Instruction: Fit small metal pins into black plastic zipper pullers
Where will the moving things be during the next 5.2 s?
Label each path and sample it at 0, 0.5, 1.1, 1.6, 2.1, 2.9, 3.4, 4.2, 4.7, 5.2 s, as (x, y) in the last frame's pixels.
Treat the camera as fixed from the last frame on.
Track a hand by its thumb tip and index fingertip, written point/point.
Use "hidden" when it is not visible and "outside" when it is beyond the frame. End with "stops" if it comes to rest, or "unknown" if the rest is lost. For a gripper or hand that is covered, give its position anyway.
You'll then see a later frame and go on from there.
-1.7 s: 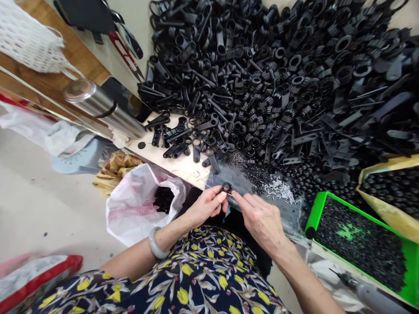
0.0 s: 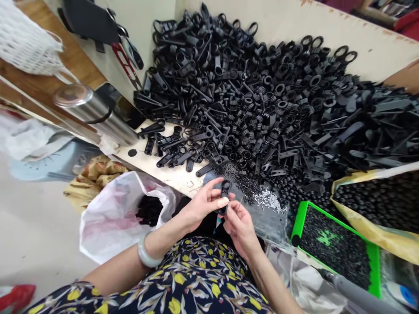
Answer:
black plastic ring-ended puller: (225, 194) (218, 193) (219, 200) (213, 197) (215, 185) (216, 186) (216, 189) (217, 190) (208, 190) (225, 198)
thin metal pick tool: (240, 202) (227, 211) hidden hidden (233, 186) hidden hidden (230, 193) (233, 196) (246, 197)
left hand: (231, 199)/(225, 179) (225, 196)/(223, 183) (225, 205)/(225, 191) (219, 197)/(217, 198) (221, 185)/(219, 188) (230, 191)/(226, 196) (230, 192)/(222, 196) (228, 192)/(225, 201) (221, 191)/(215, 197) (235, 202)/(232, 208)
right hand: (227, 207)/(226, 210) (233, 209)/(227, 206) (225, 200)/(221, 191) (235, 198)/(231, 193) (232, 189)/(230, 189) (231, 194)/(230, 196) (230, 197)/(230, 200) (233, 193)/(229, 197) (237, 198)/(232, 196) (248, 202)/(245, 202)

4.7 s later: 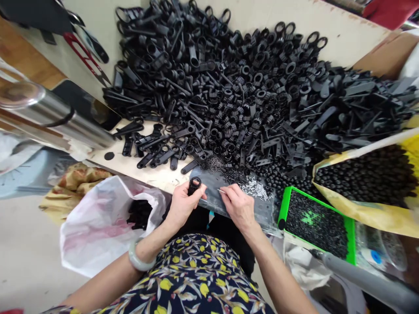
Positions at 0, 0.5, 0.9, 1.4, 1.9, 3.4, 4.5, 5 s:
black plastic ring-ended puller: (194, 186) (212, 193) (212, 183) (207, 189) (205, 193) (209, 197) stops
thin metal pick tool: (221, 190) (233, 189) (229, 187) (236, 179) (235, 187) (228, 200) (221, 220) (221, 211)
left hand: (207, 185)/(202, 193) (221, 195)/(219, 201) (219, 184)/(216, 189) (223, 192)/(218, 195) (220, 196)/(216, 199) (224, 204)/(222, 201) (220, 206)/(216, 215) (216, 202)/(215, 208)
right hand: (224, 191)/(220, 190) (236, 194)/(233, 195) (233, 192)/(233, 194) (224, 191)/(224, 193) (223, 195)/(222, 197) (228, 200)/(223, 199) (221, 210)/(212, 207) (221, 206)/(212, 203)

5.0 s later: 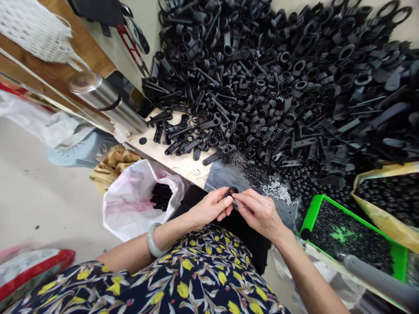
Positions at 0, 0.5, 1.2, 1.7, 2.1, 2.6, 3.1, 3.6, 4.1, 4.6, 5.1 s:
black plastic ring-ended puller: (230, 194) (229, 191) (229, 190) (226, 192) (227, 191) (179, 126) (174, 132) hidden hidden hidden hidden
black plastic ring-ended puller: hidden hidden hidden hidden hidden (233, 157) (241, 143) (222, 186) (220, 189) (211, 185) (239, 180)
thin metal pick tool: (240, 207) (240, 197) (233, 196) (231, 198) (231, 199) (238, 159) (245, 146) (232, 194) (243, 186) (253, 179) (263, 185)
left hand: (236, 198)/(234, 204) (235, 194)/(236, 199) (234, 194)/(235, 197) (232, 194)/(231, 198) (225, 196)/(231, 186) (184, 130)/(182, 120) (180, 136)/(175, 122) (233, 180)/(231, 172) (229, 191)/(228, 183) (222, 191)/(222, 182) (237, 183)/(236, 184)
right hand: (240, 202)/(231, 198) (246, 201)/(237, 188) (249, 205)/(237, 193) (245, 208)/(234, 196) (249, 212)/(236, 200) (233, 162)/(238, 153) (242, 152)/(247, 150) (239, 198)/(235, 199) (234, 186)/(234, 175) (249, 182)/(247, 178) (264, 189)/(261, 189)

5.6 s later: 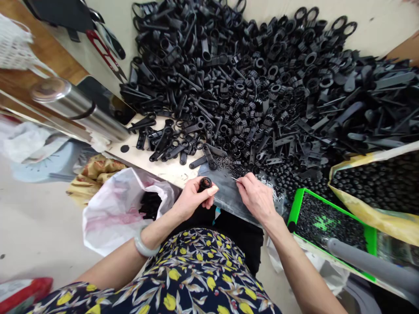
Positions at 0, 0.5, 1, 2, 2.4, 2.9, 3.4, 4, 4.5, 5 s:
black plastic ring-ended puller: (204, 185) (203, 190) (205, 194) (207, 195) (212, 193) (215, 202) (216, 199) (215, 201) (217, 196) (215, 192)
thin metal pick tool: (234, 179) (220, 191) (223, 192) (228, 199) (233, 194) (231, 202) (225, 208) (223, 210) (224, 202) (224, 196)
left hand: (219, 187)/(214, 191) (217, 191)/(210, 197) (219, 191)/(212, 196) (221, 197)/(216, 201) (225, 191)/(220, 196) (223, 205)/(224, 192) (226, 205)/(223, 200) (226, 205)/(221, 204) (224, 198)/(220, 202) (219, 192)/(218, 194)
right hand: (239, 183)/(238, 184) (221, 192)/(219, 193) (222, 192)/(219, 192) (225, 200)/(221, 200) (230, 193)/(227, 194) (229, 199)/(226, 198) (227, 203)/(221, 197) (227, 203)/(221, 202) (226, 200)/(221, 201) (234, 201)/(228, 197)

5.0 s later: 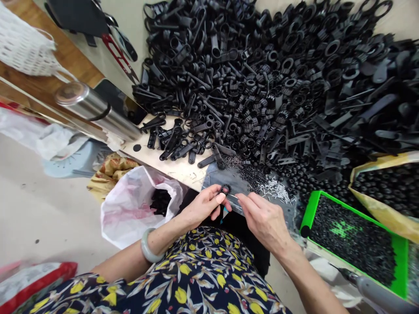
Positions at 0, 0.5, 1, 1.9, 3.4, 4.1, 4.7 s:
black plastic ring-ended puller: (224, 192) (225, 193) (224, 194) (213, 185) (211, 187) stops
thin metal pick tool: (233, 196) (231, 197) (229, 198) (227, 190) (218, 193) stops
left hand: (228, 193)/(228, 194) (228, 194)/(229, 196) (227, 193)/(227, 196) (216, 187)/(218, 186) (216, 191)/(216, 188) (214, 189)/(216, 187) (213, 193)/(215, 190)
right hand: (244, 202)/(237, 197) (241, 202)/(235, 198) (240, 203)/(232, 197) (238, 201)/(229, 188) (235, 206)/(224, 191) (235, 204)/(223, 190) (234, 210)/(219, 192)

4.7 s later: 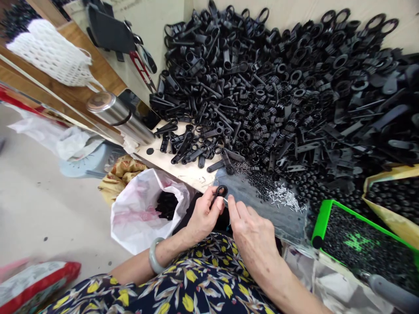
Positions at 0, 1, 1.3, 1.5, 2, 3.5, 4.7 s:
black plastic ring-ended puller: (219, 193) (188, 145) hidden hidden hidden hidden hidden
black plastic ring-ended puller: hidden hidden (220, 150) (221, 149) (239, 203) (222, 190) (231, 196)
thin metal pick tool: (225, 200) (236, 180) (222, 146) (220, 143) (244, 207) (243, 183) (256, 194)
left hand: (223, 197)/(224, 195) (190, 147)/(193, 143) (183, 142)/(186, 131) (189, 143)/(186, 127) (232, 202)/(243, 191) (233, 192)/(228, 187) (247, 202)/(235, 195)
right hand: (244, 216)/(228, 198) (238, 183)/(238, 174) (220, 154)/(223, 144) (220, 150)/(225, 147) (244, 210)/(239, 198) (245, 187)/(245, 188) (260, 196)/(258, 195)

